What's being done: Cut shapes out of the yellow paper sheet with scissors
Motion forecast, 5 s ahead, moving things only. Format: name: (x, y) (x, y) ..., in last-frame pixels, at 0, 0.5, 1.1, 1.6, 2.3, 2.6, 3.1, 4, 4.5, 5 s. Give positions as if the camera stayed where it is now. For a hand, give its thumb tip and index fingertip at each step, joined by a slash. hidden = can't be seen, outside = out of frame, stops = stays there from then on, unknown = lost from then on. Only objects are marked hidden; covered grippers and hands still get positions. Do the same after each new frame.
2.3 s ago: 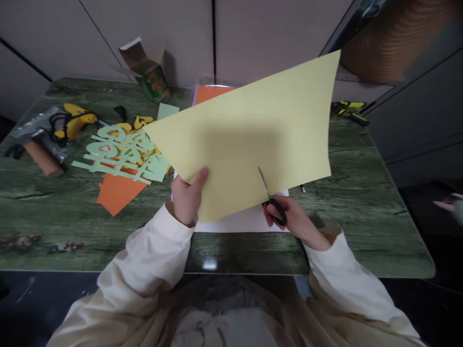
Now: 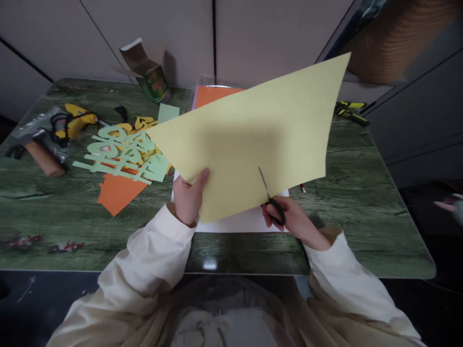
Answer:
yellow paper sheet: (252, 140) (234, 130) (244, 147) (247, 151) (249, 156) stops
left hand: (209, 169)/(205, 166) (196, 162)/(193, 152) (203, 166)/(199, 158) (208, 169)/(204, 164) (214, 174)/(209, 171) stops
right hand: (264, 206)/(268, 219) (281, 208)/(266, 213) (270, 208)/(260, 219) (276, 204)/(263, 219) (269, 207)/(256, 207) (268, 206)/(254, 204) (269, 205)/(258, 211) (268, 204)/(257, 210) (269, 203)/(259, 210) (268, 203)/(261, 213)

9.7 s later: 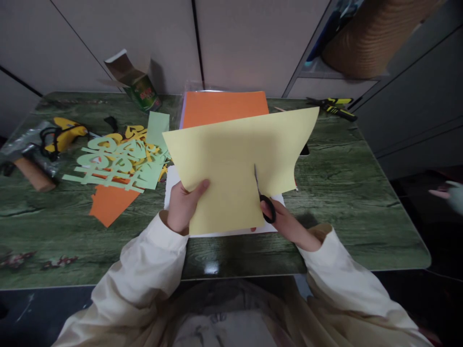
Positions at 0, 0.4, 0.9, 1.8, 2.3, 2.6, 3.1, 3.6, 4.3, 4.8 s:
yellow paper sheet: (236, 167) (236, 167) (236, 167) (235, 167) (236, 167) (236, 166) (236, 166) (234, 167) (225, 173) (235, 189)
left hand: (209, 181)/(207, 179) (209, 181)/(206, 179) (210, 181)/(207, 179) (209, 181)/(205, 179) (209, 181)/(206, 179) (210, 180)/(206, 179) (209, 180)/(206, 179) (210, 180)/(207, 179) (207, 178)/(206, 175) (186, 175)/(179, 167)

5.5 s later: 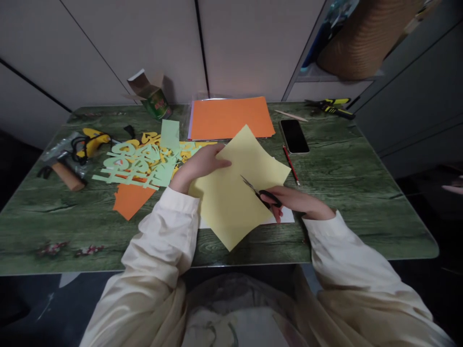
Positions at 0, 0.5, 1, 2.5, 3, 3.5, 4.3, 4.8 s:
yellow paper sheet: (237, 183) (246, 108) (244, 120) (275, 121) (262, 137) (260, 102) (220, 155) (220, 163)
black-handled scissors: (260, 194) (276, 178) (304, 165) (281, 163) (281, 162) (277, 163) (273, 171) (274, 174)
left hand: (231, 161)/(234, 155) (196, 137)/(193, 110) (211, 132)/(222, 126) (220, 148)/(239, 132) (221, 146)/(233, 124) (220, 143)/(226, 117) (217, 153)/(224, 119) (218, 158)/(224, 120)
right hand: (260, 198)/(265, 206) (282, 194)/(288, 190) (309, 178)/(309, 178) (288, 174)/(279, 168) (288, 174)/(276, 165) (283, 172)/(274, 170) (277, 179)/(277, 183) (279, 185)/(273, 188)

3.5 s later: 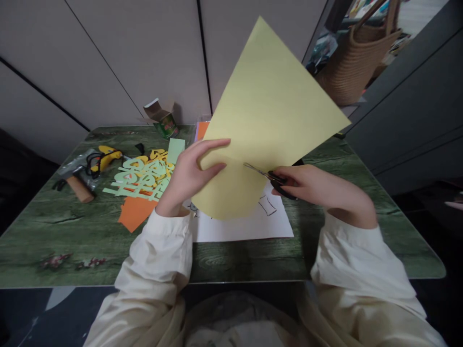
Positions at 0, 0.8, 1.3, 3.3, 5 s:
yellow paper sheet: (255, 130) (222, 172) (222, 179) (249, 124) (234, 94)
black-handled scissors: (272, 179) (269, 186) (269, 189) (347, 125) hidden
left hand: (222, 162)/(227, 141) (219, 170)/(226, 144) (220, 175)/(226, 144) (219, 152)/(215, 155) (202, 144)/(193, 137)
right hand: (277, 188)/(270, 186) (272, 194)/(273, 198) (273, 199)/(269, 202) (316, 137)/(330, 130) unknown

